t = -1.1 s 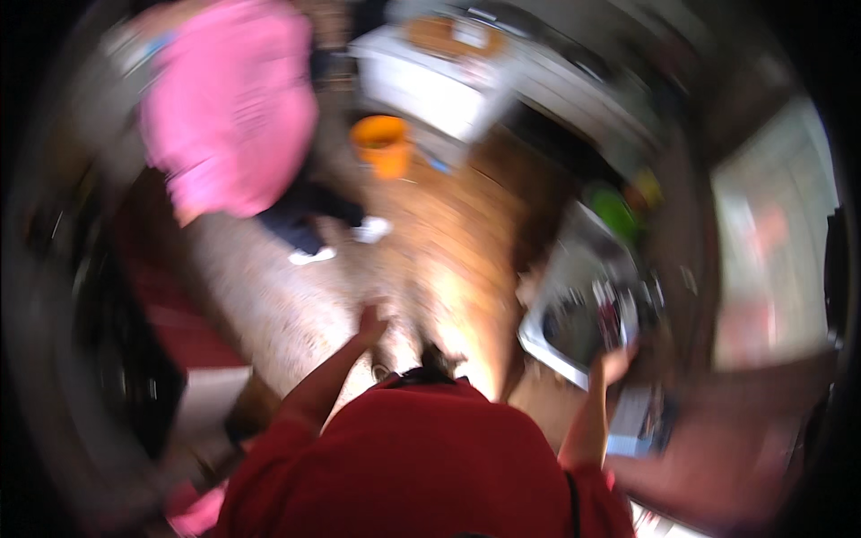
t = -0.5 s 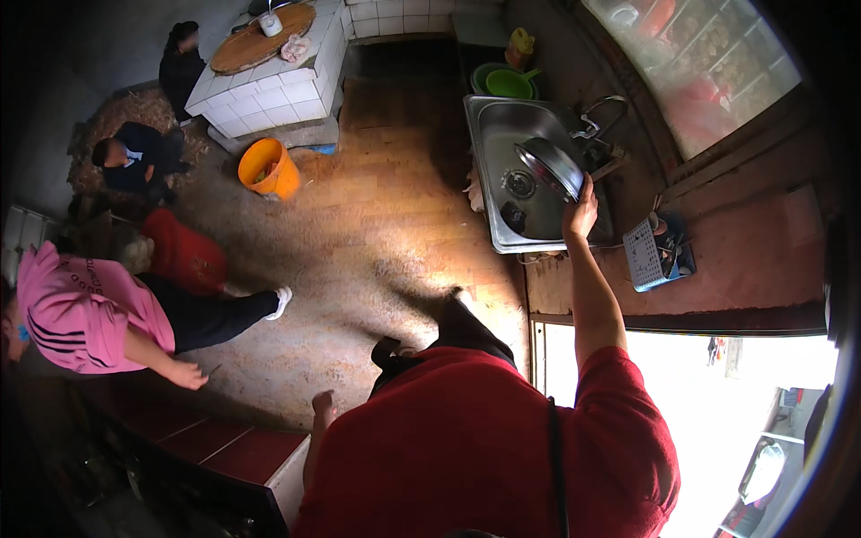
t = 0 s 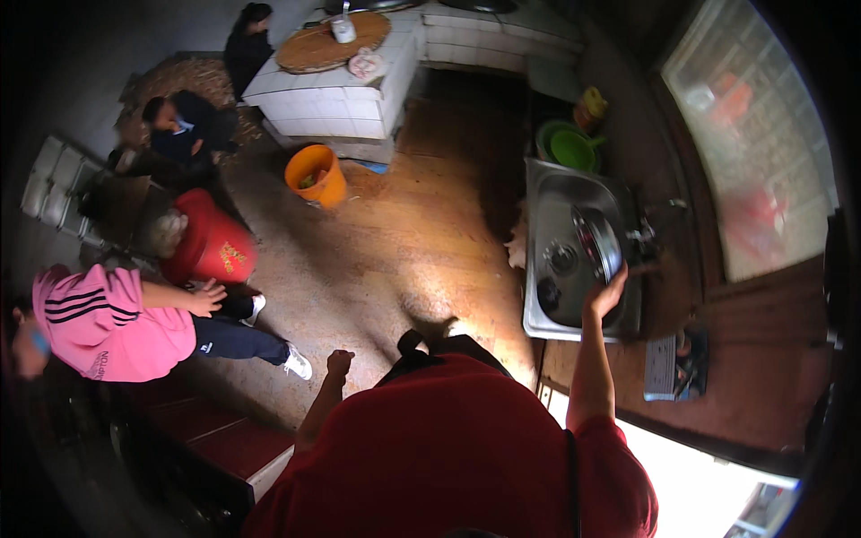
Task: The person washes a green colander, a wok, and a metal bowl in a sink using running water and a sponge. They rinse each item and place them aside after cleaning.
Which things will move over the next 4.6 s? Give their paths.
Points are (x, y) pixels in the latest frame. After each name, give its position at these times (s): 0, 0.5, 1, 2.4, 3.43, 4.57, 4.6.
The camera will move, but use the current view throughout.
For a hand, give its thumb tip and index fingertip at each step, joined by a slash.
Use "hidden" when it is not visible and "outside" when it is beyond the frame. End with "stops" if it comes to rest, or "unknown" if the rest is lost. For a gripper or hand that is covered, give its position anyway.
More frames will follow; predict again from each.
stainless steel bowl: (597, 245) (587, 243) (552, 172) (366, 153) (362, 163) stops
left hand: (354, 354)/(349, 355) (352, 313)/(348, 319) (376, 203)/(377, 207) (353, 173)/(361, 181) (347, 181)/(355, 189) (349, 188)/(357, 196) (349, 188)/(357, 196)
right hand: (609, 275)/(624, 261) (595, 270)/(609, 268) (540, 197)/(534, 195) (388, 161)/(387, 167) (384, 172)/(383, 179) stops

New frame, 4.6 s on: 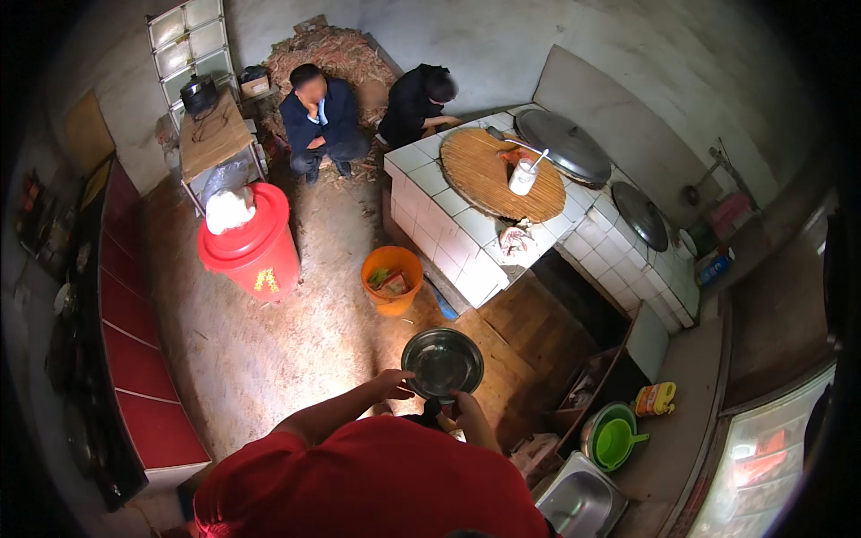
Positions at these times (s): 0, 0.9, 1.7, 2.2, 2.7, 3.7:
left hand: (414, 374)/(415, 380) (414, 375)/(415, 382) (324, 280)/(325, 283) (333, 294)/(328, 289) (329, 282)/(330, 283) (467, 352)/(478, 369)

